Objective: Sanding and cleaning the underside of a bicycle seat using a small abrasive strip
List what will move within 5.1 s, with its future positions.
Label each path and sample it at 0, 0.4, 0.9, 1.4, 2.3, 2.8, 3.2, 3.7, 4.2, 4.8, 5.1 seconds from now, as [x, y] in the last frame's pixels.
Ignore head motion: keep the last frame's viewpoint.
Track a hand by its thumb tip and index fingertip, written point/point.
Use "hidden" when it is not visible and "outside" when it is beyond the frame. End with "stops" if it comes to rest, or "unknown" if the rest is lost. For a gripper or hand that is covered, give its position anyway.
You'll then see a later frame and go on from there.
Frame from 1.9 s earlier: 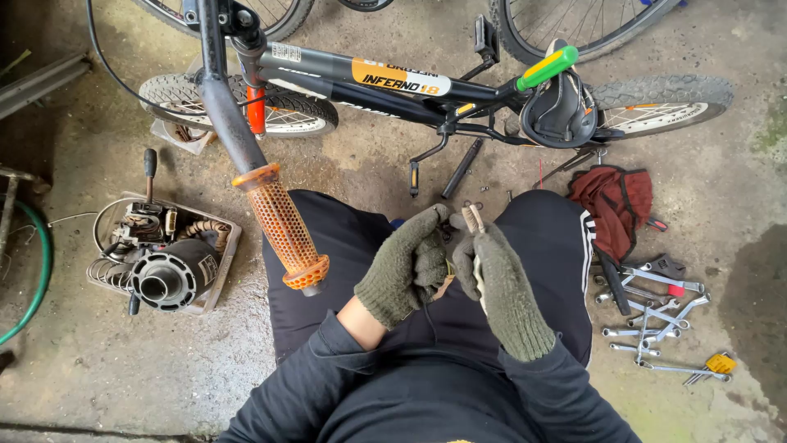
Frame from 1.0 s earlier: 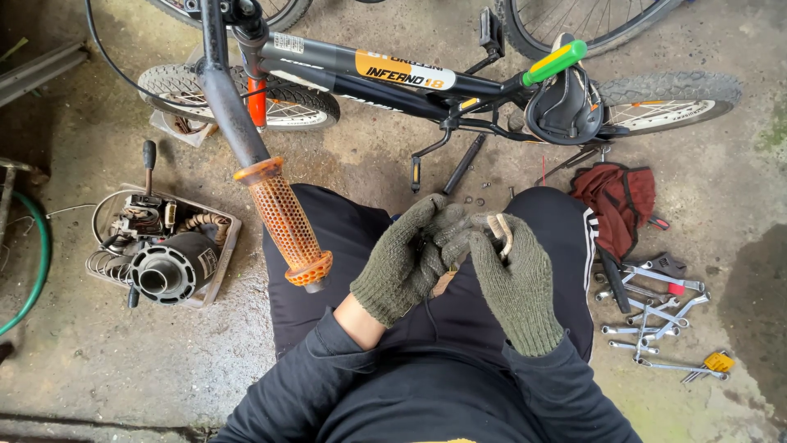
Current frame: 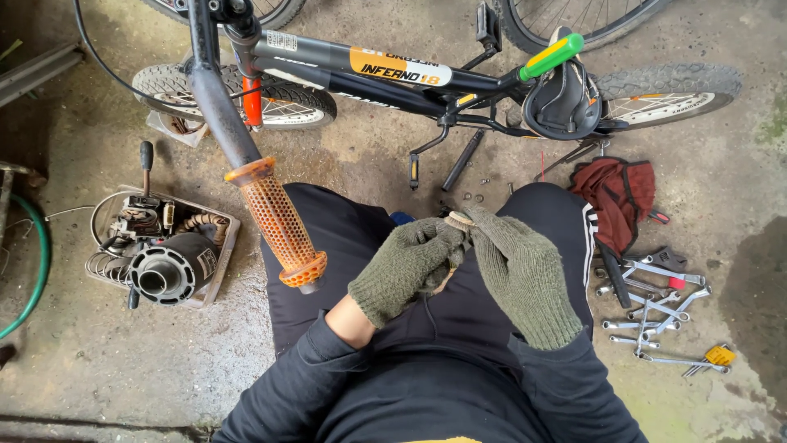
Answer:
old white and green toothbrush: [465, 223] [464, 218] [462, 213] [486, 200] [564, 121] [544, 106] [541, 105] [527, 107] [527, 106] [565, 102] [570, 97]
left hand: [451, 243]/[459, 251] [446, 230]/[449, 252] [439, 226]/[447, 243] [424, 209]/[435, 225] [426, 228]/[437, 226] [430, 229]/[443, 230] [433, 229]/[444, 238] [431, 228]/[443, 234] [418, 231]/[430, 230] [426, 233]/[438, 234] [426, 232]/[439, 231]
right hand: [463, 234]/[472, 216] [477, 233]/[470, 201] [476, 231]/[466, 200] [488, 214]/[484, 187] [535, 162]/[554, 137] [531, 116]/[522, 128] [539, 122]/[536, 110] [526, 112]/[530, 99] [521, 115]/[525, 101] [554, 101]/[579, 94] [551, 89]/[587, 82]

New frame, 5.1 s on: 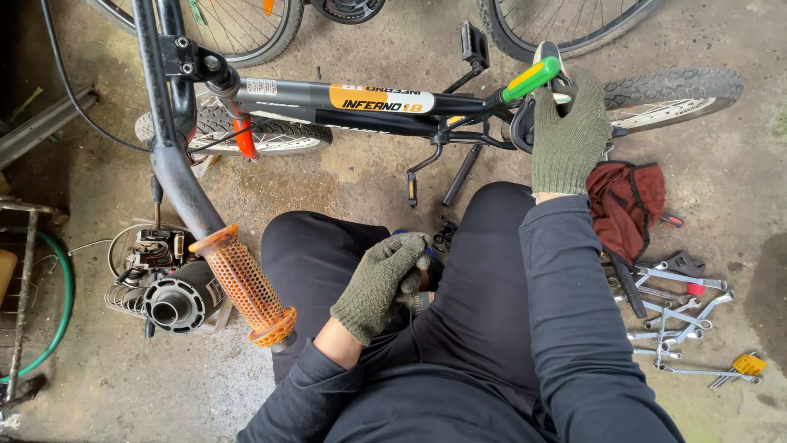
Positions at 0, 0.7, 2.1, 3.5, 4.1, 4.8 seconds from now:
old white and green toothbrush: [558, 98] [558, 92] [539, 106] [511, 130] [530, 121] [519, 103]
left hand: [416, 243]/[430, 242] [415, 243]/[428, 243] [406, 246]/[423, 241] [418, 247]/[434, 244] [385, 252]/[412, 248] [423, 247]/[435, 248]
right hand: [538, 91]/[573, 82] [556, 83]/[574, 59] [535, 101]/[548, 89] [491, 120]/[505, 112] [525, 130]/[534, 117] [513, 127]/[529, 113]

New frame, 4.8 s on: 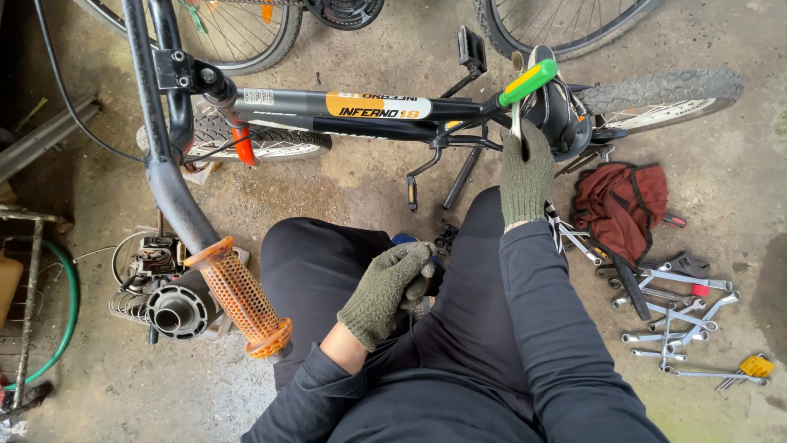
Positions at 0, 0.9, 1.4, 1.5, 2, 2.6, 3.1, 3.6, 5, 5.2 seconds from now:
old white and green toothbrush: [516, 105] [475, 122] [477, 124] [477, 124] [477, 130] [475, 130] [495, 113] [504, 118] [608, 76] [587, 58]
left hand: [420, 251]/[433, 252] [414, 250]/[434, 248] [420, 250]/[430, 258] [420, 249]/[428, 259] [419, 247]/[425, 261] [417, 247]/[431, 249] [419, 251]/[431, 249] [417, 251]/[431, 246] [448, 240]/[458, 240] [444, 238]/[456, 238]
right hand: [511, 129]/[527, 115] [470, 161]/[476, 158] [471, 149]/[488, 138] [471, 152]/[484, 145] [470, 162]/[482, 150] [466, 167]/[474, 157] [486, 153]/[497, 143] [503, 156]/[515, 144] [576, 127]/[586, 117] [575, 108]/[582, 99]

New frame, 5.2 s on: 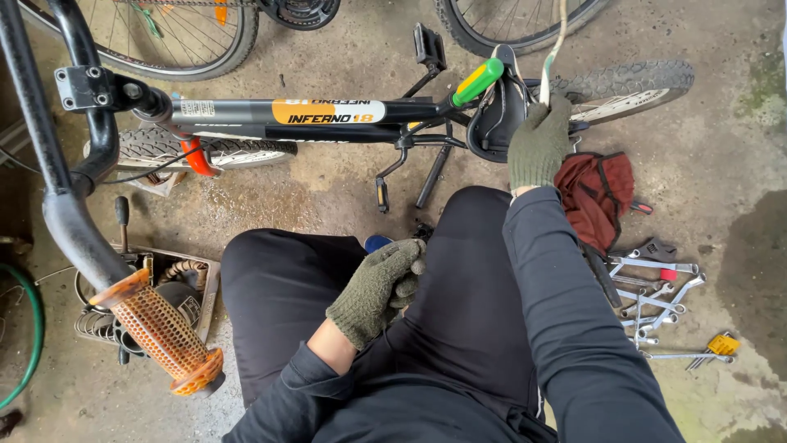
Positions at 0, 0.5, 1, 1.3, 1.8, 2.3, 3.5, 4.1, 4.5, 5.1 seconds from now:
old white and green toothbrush: [552, 54] [543, 65] [562, 138] [424, 217] [377, 276] [426, 242] [397, 263] [394, 265] [395, 261] [433, 251]
black bicycle seat: [500, 116] [500, 120] [515, 195] [420, 274] [390, 324] stops
left hand: [410, 250]/[422, 249] [407, 248]/[416, 257] [391, 236]/[407, 254] [347, 239]/[361, 240] [308, 238]/[326, 229] [327, 236]/[335, 237] [367, 251]/[372, 259] [352, 244]/[356, 252] [348, 250]/[360, 249] [383, 266]/[396, 270]
right hand: [542, 105]/[549, 96] [535, 108]/[537, 101] [558, 201]/[555, 183] [446, 259]/[449, 236] [407, 303]/[408, 282] [436, 292]/[430, 266] [421, 297]/[428, 274] [413, 307]/[426, 292] [412, 305]/[417, 281] [404, 281]/[426, 276]

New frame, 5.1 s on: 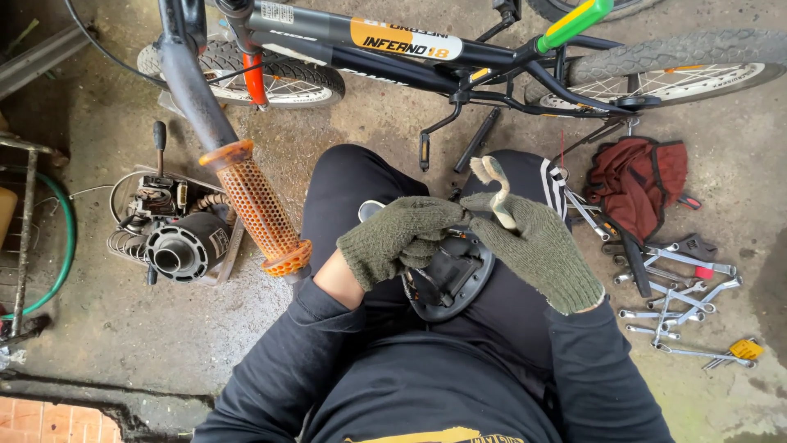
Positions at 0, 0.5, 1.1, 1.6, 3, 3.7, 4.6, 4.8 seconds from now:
old white and green toothbrush: [499, 197] [503, 200] [522, 209] [470, 248] [400, 209] [408, 198] stops
left hand: [441, 209]/[455, 215] [451, 210]/[460, 219] [441, 200]/[455, 207] [429, 202]/[454, 200] [347, 157]/[369, 158] [373, 158]/[388, 152] stops
right hand: [465, 224]/[486, 224] [466, 220]/[488, 224] [480, 231]/[498, 224] [484, 258]/[485, 239] [482, 253]/[484, 240] [477, 250]/[477, 236] [477, 241]/[494, 226] [469, 244]/[478, 225]

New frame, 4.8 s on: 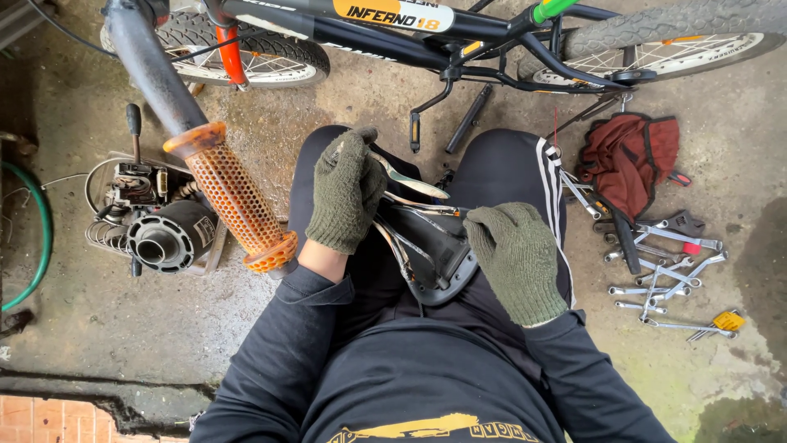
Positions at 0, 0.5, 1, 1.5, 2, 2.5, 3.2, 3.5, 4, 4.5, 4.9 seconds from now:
right hand: [464, 225]/[474, 206] [477, 225]/[486, 197] [478, 226]/[474, 216] [469, 225]/[475, 211] [474, 224]/[480, 194] [478, 222]/[478, 198] [472, 225]/[476, 213] [471, 221]/[477, 210] [466, 220]/[477, 214] [467, 226]/[483, 214] [413, 254]/[430, 194]

